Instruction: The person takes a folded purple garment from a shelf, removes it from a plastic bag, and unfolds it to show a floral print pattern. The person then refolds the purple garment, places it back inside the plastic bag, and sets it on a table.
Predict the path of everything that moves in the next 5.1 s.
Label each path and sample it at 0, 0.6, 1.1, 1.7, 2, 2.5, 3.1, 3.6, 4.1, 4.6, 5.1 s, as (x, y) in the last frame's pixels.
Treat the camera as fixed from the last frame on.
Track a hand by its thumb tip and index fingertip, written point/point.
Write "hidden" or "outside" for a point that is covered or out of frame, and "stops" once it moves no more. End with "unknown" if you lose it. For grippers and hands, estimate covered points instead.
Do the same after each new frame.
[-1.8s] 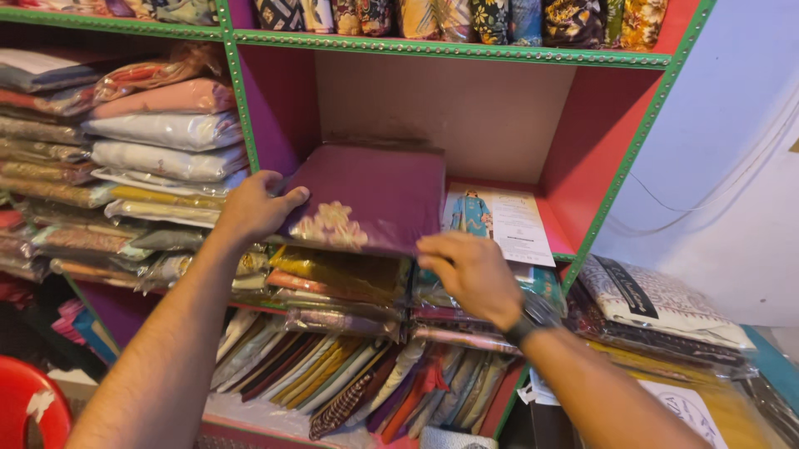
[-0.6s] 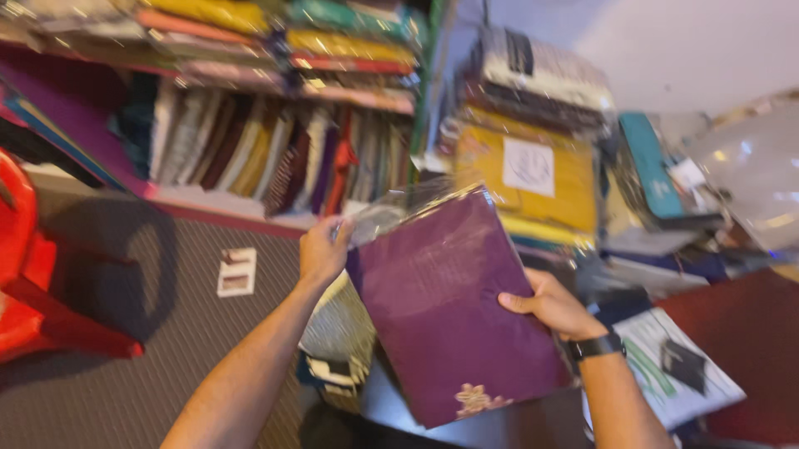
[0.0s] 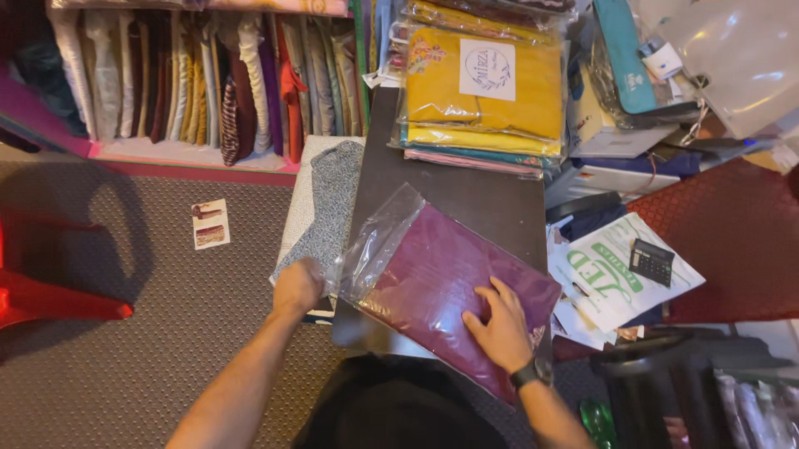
purple embroidered garment: (456, 297) (460, 295) (464, 287) (464, 290) (444, 283) (340, 220) (362, 187) (439, 267) (445, 269) (450, 268) (443, 264)
clear plastic bag: (443, 289) (405, 243) (465, 261) (520, 273) (517, 273) (520, 265) (511, 259) (568, 210) stops
left hand: (320, 281)/(319, 276) (380, 252)/(386, 259) (419, 257)/(394, 247) (421, 280)/(407, 269) (420, 288)/(404, 271) (305, 212)/(299, 190) (382, 192)/(367, 173) (406, 257)/(399, 236) (419, 283)/(381, 243) (443, 321)/(451, 269) (435, 298)/(452, 275)
right hand: (467, 318)/(476, 291) (522, 347)/(535, 342) (533, 309)/(541, 307) (542, 300)/(546, 302) (545, 305)/(544, 301) (574, 303)/(572, 299) (536, 278)/(535, 275) (533, 289)/(544, 277) (498, 290)/(517, 279) (544, 270)/(509, 272) (498, 292)/(502, 278)

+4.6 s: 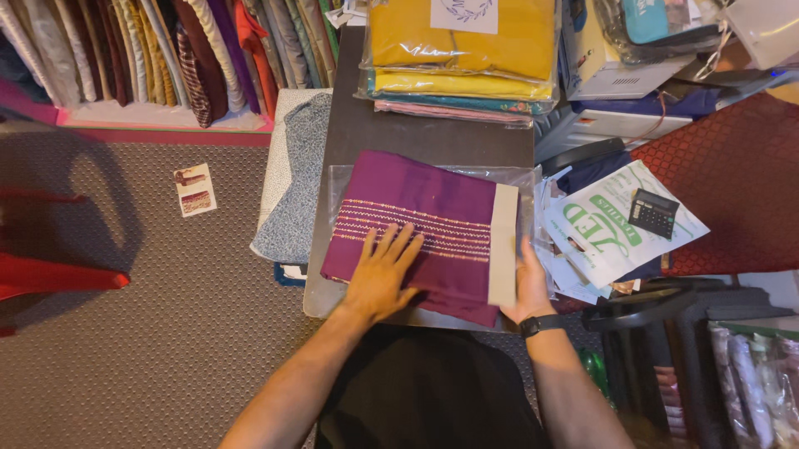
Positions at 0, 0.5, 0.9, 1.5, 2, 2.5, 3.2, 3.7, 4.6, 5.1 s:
purple embroidered garment: (422, 234) (425, 231) (427, 218) (405, 229) (418, 225) (407, 221) (444, 281) (431, 175) stops
floral print scarf: hidden hidden hidden (387, 209) (387, 209) (387, 209) (427, 224) (454, 223) (446, 237) (397, 255)
left hand: (415, 291)/(422, 236) (408, 267)/(426, 242) (357, 179)/(346, 158) (278, 247)/(270, 244) (289, 255)/(252, 265) (394, 257)/(393, 228) (382, 235)/(372, 210) (469, 269)/(471, 252) (348, 227)/(335, 206) (336, 269)/(302, 260)
right hand: (522, 235)/(485, 237) (477, 258)/(482, 242) (506, 252)/(520, 226) (551, 249)/(567, 230) (441, 253)/(479, 228) (414, 240)/(442, 209) (662, 270)/(672, 244) (456, 230)/(462, 220) (538, 237)/(545, 212) (440, 260)/(436, 231)

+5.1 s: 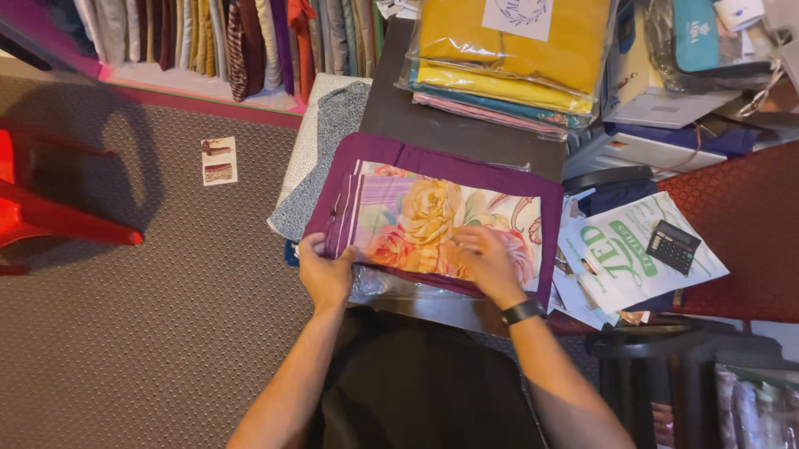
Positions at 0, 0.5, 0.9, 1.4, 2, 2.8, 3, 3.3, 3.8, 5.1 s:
floral print scarf: (437, 226) (427, 228) (457, 234) (494, 224) (463, 213) (485, 128) (493, 80) (499, 63) (490, 76) (449, 188)
left hand: (354, 249)/(322, 237) (423, 271)/(430, 258) (371, 235)/(350, 222) (286, 170)/(281, 162) (398, 203)/(398, 173) (379, 152)/(372, 146) (380, 110)/(375, 103) (383, 106)/(371, 102) (384, 169)/(388, 168) (271, 245)/(282, 242)
right hand: (458, 255)/(458, 226) (433, 242)/(436, 221) (556, 241)/(547, 244) (650, 265)/(660, 254) (522, 231)/(531, 202) (556, 202)/(561, 192) (566, 156)/(564, 149) (563, 138)/(563, 137) (478, 185)/(474, 155) (563, 340)/(568, 336)

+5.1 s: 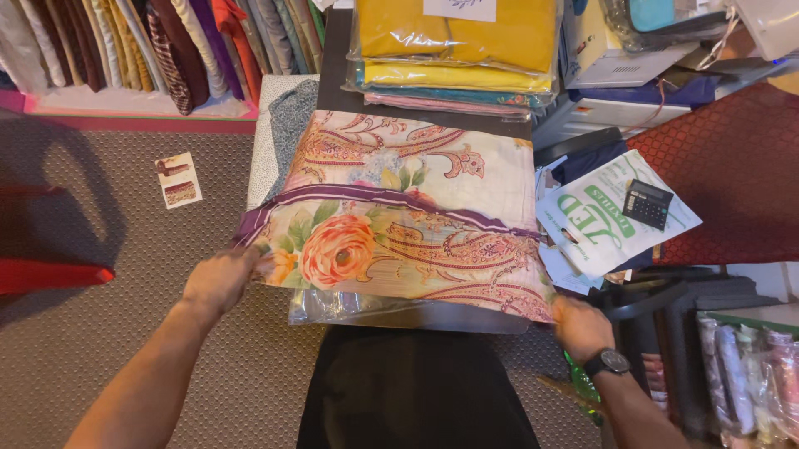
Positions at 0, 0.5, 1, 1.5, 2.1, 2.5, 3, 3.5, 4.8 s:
floral print scarf: (409, 212) (415, 213) (412, 211) (413, 220) (412, 217) (409, 210) (415, 206) (420, 207) (405, 247)
left hand: (241, 278)/(252, 272) (353, 222)/(351, 176) (332, 273)/(348, 258) (318, 248)/(326, 236) (285, 222)/(263, 198) (385, 268)/(375, 230) (341, 191)/(320, 164) (350, 116)/(353, 97) (253, 273)/(258, 266)
right hand: (554, 321)/(558, 317) (498, 259)/(511, 219) (512, 300)/(506, 279) (530, 277)/(528, 261) (522, 253)/(523, 237) (455, 281)/(475, 245) (498, 229)/(524, 196) (511, 157)/(513, 132) (551, 304)/(559, 304)

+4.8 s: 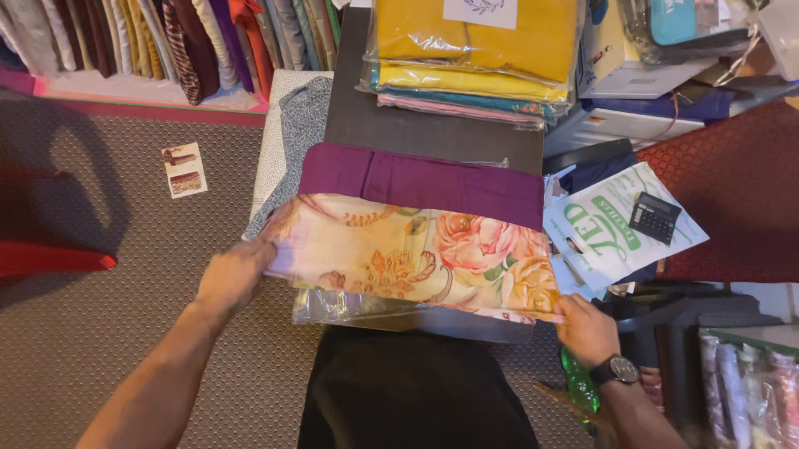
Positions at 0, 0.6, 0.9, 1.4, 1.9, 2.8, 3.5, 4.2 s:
floral print scarf: (412, 253) (406, 262) (409, 263) (398, 266) (360, 253) (308, 210) (380, 210) (436, 211)
left hand: (258, 271)/(263, 265) (367, 236)/(370, 202) (373, 235)/(361, 214) (269, 257)/(259, 244) (204, 203)/(203, 197) (79, 172)/(69, 167) (245, 135)/(239, 134) (346, 158)/(328, 150)
right hand: (555, 317)/(563, 318) (459, 276)/(453, 249) (426, 282)/(438, 240) (427, 282)/(440, 241) (426, 280)/(442, 237) (547, 196)/(547, 190) (499, 238)/(506, 210) (509, 198)/(509, 199)

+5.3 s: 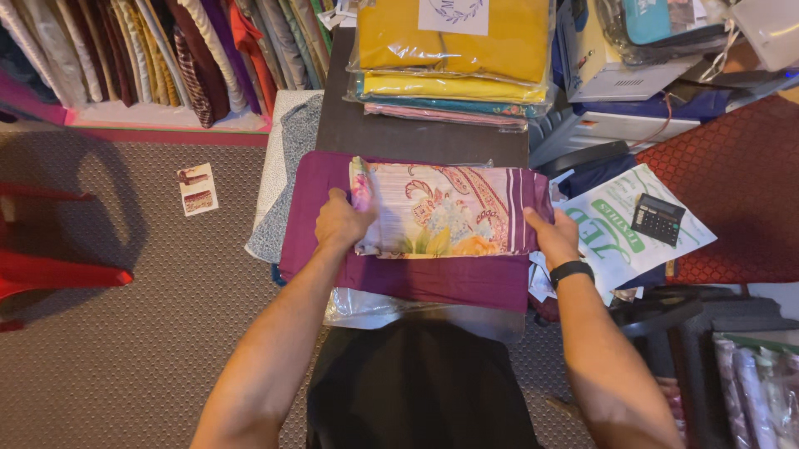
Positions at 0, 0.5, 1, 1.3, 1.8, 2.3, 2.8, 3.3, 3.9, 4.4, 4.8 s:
floral print scarf: (449, 210) (484, 217) (486, 225) (486, 229) (487, 228) (476, 227) (477, 229) (429, 209) (425, 220) (429, 286) (484, 333)
left hand: (376, 209)/(344, 199) (409, 262)/(392, 204) (395, 248)/(405, 226) (403, 225)/(394, 226) (411, 221)/(399, 223) (413, 194)/(410, 180) (500, 220)/(476, 182) (428, 185)/(445, 175) (385, 234)/(364, 212) (402, 311)/(392, 282) (375, 296)/(373, 274)
right hand: (515, 205)/(526, 212) (568, 210)/(574, 206) (561, 225)/(571, 225) (561, 226)/(570, 226) (561, 227)/(569, 225) (557, 228)/(565, 226) (565, 231)/(569, 227) (441, 203)/(446, 182) (463, 235)/(491, 220) (453, 297)/(457, 282) (516, 372)/(516, 336)

